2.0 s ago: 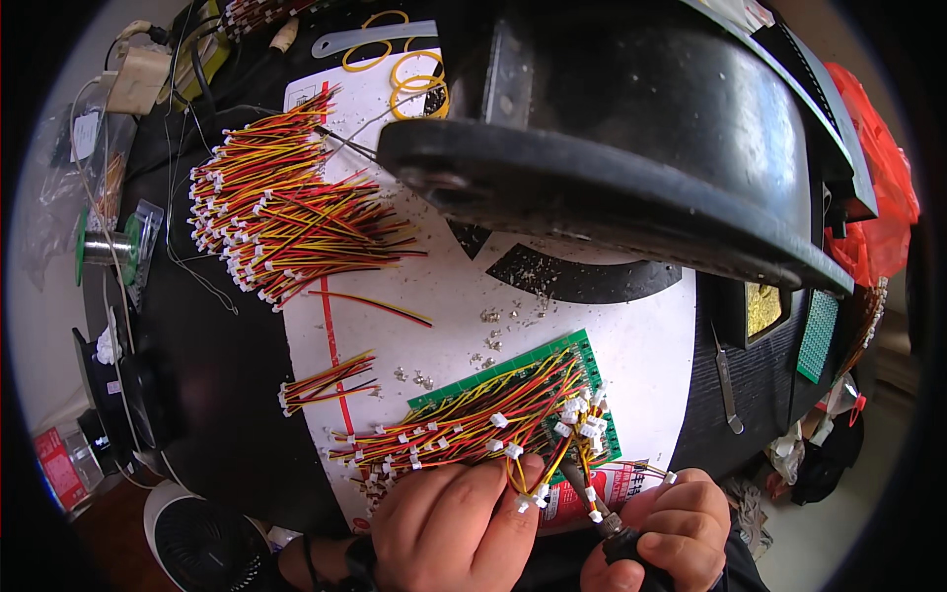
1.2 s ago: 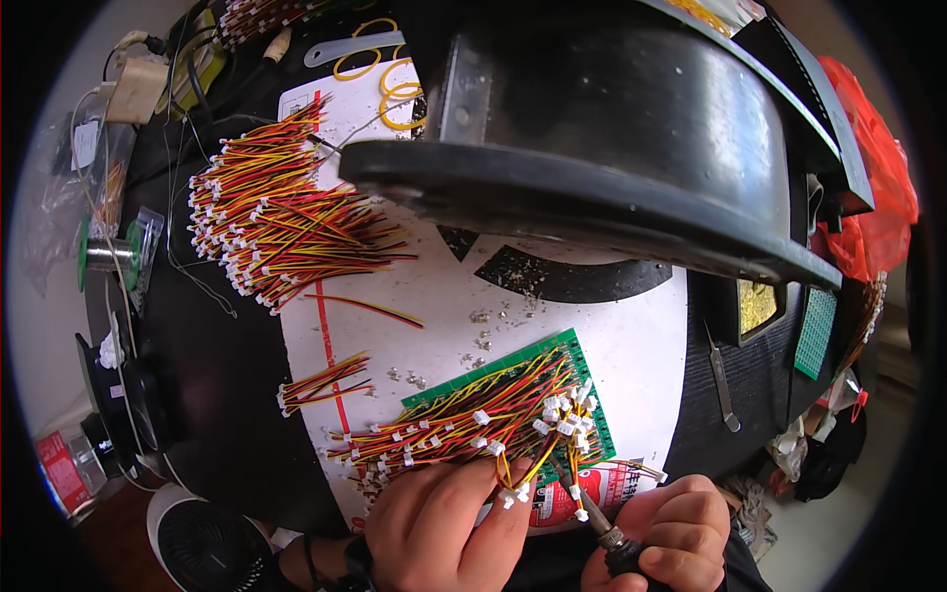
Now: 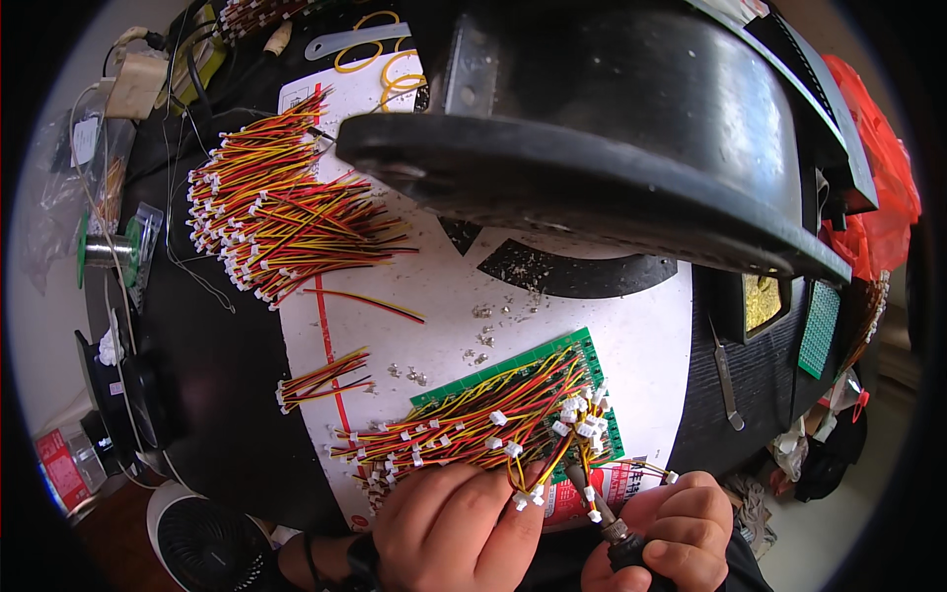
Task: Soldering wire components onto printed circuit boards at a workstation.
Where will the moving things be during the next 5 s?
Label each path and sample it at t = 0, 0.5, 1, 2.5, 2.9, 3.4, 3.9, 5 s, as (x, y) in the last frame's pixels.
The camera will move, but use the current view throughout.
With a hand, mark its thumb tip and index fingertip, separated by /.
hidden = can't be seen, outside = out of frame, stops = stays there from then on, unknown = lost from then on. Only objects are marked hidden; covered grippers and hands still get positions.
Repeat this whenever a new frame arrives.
soldering iron: (614, 531) (614, 526) (615, 525) (628, 532) (617, 529) (614, 529) (622, 545) (634, 562)
left hand: (525, 479)/(531, 475) (532, 475)/(534, 475) (535, 479)/(537, 471) (541, 483)/(542, 465) (529, 473)/(536, 463) (520, 474)/(531, 462) (526, 474)/(533, 463) (521, 477)/(548, 451)
right hand: (626, 571)/(662, 547) (627, 565)/(661, 540) (628, 562)/(660, 540) (647, 574)/(680, 547) (635, 563)/(665, 540) (628, 568)/(660, 545) (636, 586)/(668, 558) outside/(675, 577)

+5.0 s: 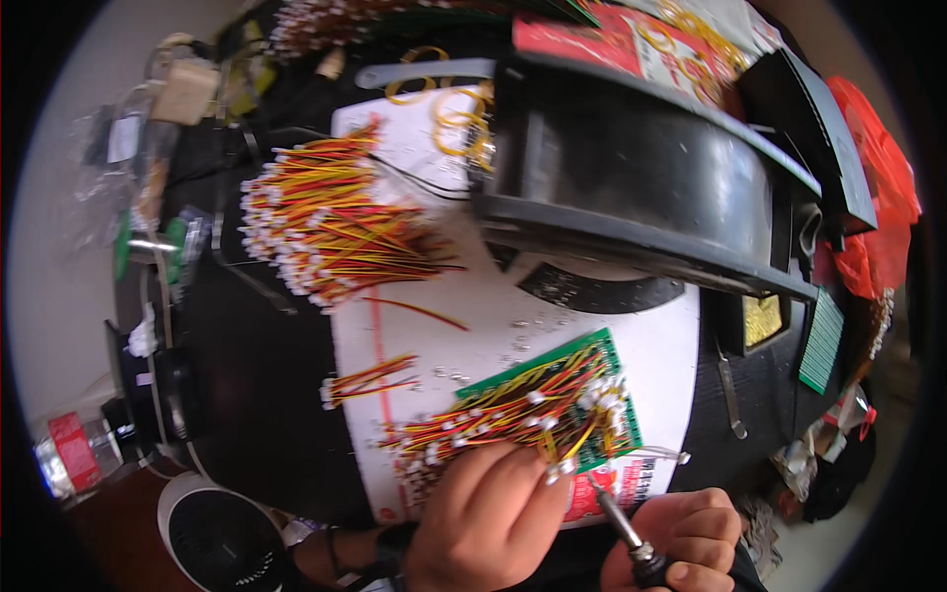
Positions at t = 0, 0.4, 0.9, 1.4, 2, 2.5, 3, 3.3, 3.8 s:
soldering iron: (641, 551) (655, 562) (649, 559) (624, 574) (638, 555) (640, 556) (649, 558) (668, 560) (648, 519)
red, yellow and black wire with white connector: hidden hidden (356, 366) (311, 511) (431, 479) (416, 480) (464, 494) (538, 528) hidden
left hand: (541, 475)/(566, 449) (344, 422)/(338, 407) (307, 409)/(307, 411) (306, 459)/(315, 450) (448, 516)/(448, 505) (460, 517)/(451, 467) (470, 505)/(493, 490) (516, 520)/(542, 514) (557, 464)/(566, 455)
right hand: outside/(679, 567) outside/(694, 580) outside/(688, 574) outside/(660, 591) outside/(672, 564) outside/(678, 569) outside/(688, 572) outside/(707, 576) (661, 550)/(686, 534)

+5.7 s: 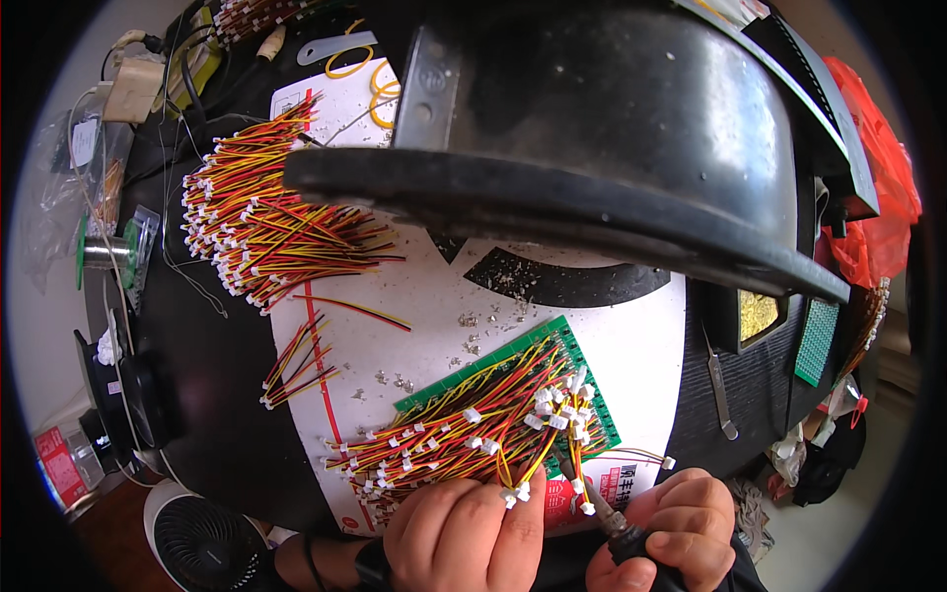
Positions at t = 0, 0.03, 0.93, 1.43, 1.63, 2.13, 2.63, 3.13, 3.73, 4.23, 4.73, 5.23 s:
right hand: (626, 560)/(660, 538) (624, 560)/(659, 538) (640, 571)/(672, 551) (641, 570)/(671, 548) (638, 563)/(668, 540) (631, 553)/(666, 535) (630, 560)/(666, 541) (637, 560)/(673, 541) (632, 569)/(668, 547) (648, 565)/(676, 545) (625, 556)/(663, 539) (626, 550)/(668, 538)

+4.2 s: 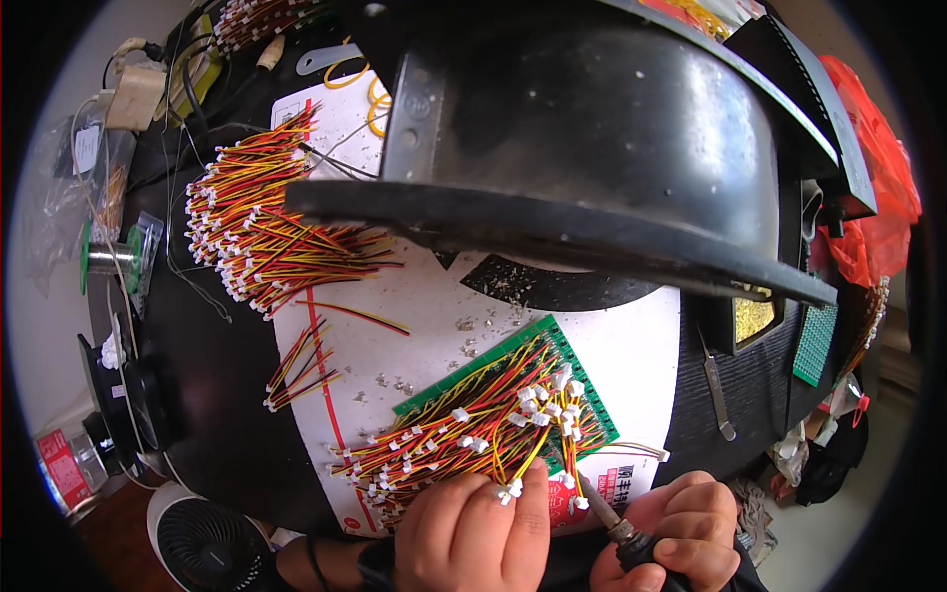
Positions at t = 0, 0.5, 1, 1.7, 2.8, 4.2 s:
soldering iron: (621, 531) (611, 526) (614, 525) (627, 523) (614, 526) (629, 560)
left hand: (530, 477)/(527, 465) (527, 480)/(524, 474) (526, 479)/(527, 481) (528, 481)/(533, 476) (531, 484)/(533, 476) (317, 454)/(310, 438)
right hand: (642, 562)/(671, 543) (620, 553)/(657, 537) (622, 547)/(663, 536) (641, 559)/(673, 543) (629, 554)/(662, 539) outside/(676, 570)

